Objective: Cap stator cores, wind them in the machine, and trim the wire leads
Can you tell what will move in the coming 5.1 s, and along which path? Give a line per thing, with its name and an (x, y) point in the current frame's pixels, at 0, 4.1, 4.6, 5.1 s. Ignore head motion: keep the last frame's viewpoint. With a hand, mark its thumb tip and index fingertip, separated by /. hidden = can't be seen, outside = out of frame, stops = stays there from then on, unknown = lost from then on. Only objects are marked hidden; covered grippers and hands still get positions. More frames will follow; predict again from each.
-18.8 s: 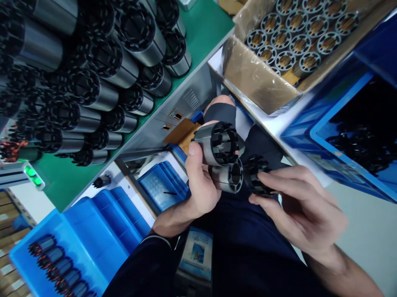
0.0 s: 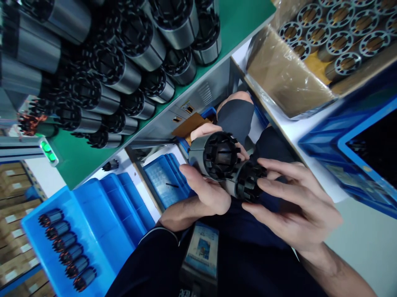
steel stator core: hidden (301, 47) (322, 14) outside
left hand: (171, 157)/(226, 141) (298, 60)/(299, 50) (345, 14)/(339, 4) outside/(391, 62)

